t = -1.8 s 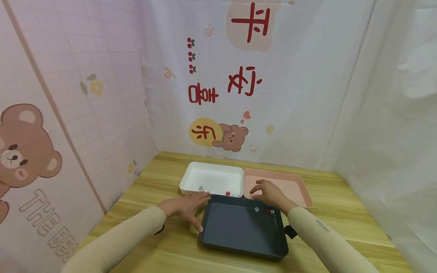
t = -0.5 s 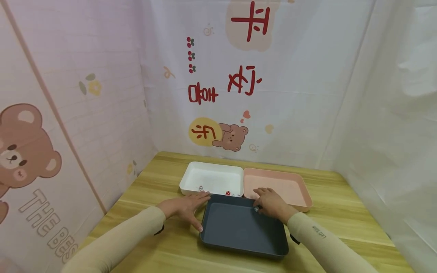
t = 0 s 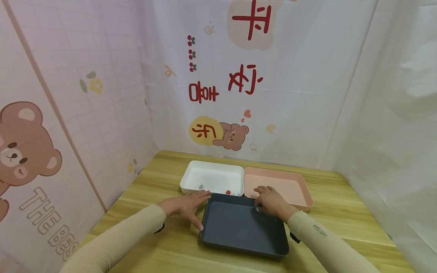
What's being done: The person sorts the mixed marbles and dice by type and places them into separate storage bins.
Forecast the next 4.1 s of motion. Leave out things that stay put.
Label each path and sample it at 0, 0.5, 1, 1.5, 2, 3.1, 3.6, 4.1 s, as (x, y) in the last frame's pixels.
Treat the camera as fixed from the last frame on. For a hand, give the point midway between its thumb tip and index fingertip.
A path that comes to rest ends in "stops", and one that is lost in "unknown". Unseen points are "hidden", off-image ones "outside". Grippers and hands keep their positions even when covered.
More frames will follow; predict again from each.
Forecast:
white die: (257, 209) (257, 201) (248, 200) (242, 192) (238, 188) stops
right hand: (259, 211) (255, 207) (249, 201) (243, 194) (238, 190) (250, 187) (264, 195) (271, 206)

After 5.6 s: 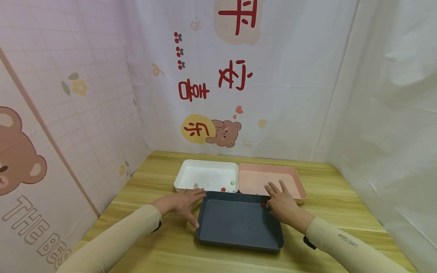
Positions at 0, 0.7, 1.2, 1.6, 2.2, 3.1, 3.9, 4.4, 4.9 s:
glass marble: hidden hidden hidden (261, 202) (265, 188) (273, 194) hidden hidden hidden
right hand: (272, 212) (273, 206) (271, 207) (262, 206) (267, 190) (276, 191) (273, 189) (267, 190) (263, 195)

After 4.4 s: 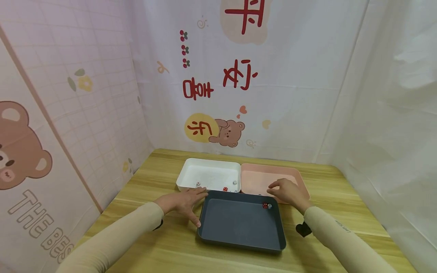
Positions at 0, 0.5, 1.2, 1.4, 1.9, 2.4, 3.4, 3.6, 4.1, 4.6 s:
red die: (265, 206) (265, 206) (265, 206) (265, 206) (265, 206) (264, 206) (255, 202) (248, 197) (243, 187) (236, 182)
right hand: (269, 191) (266, 196) (265, 206) (265, 206) (266, 209) (265, 212) (253, 206) (248, 201) (244, 187) (237, 183)

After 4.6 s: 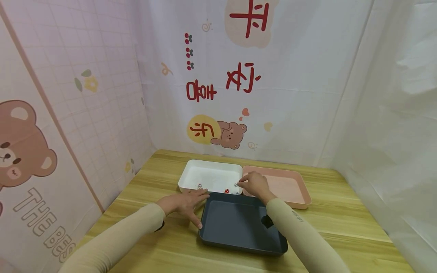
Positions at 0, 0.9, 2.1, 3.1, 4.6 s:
red die: (238, 184) (223, 188) stops
white die: (271, 209) (271, 209) (271, 209) hidden (253, 199)
right hand: (238, 185) (247, 183) (258, 204) (271, 207) (254, 203)

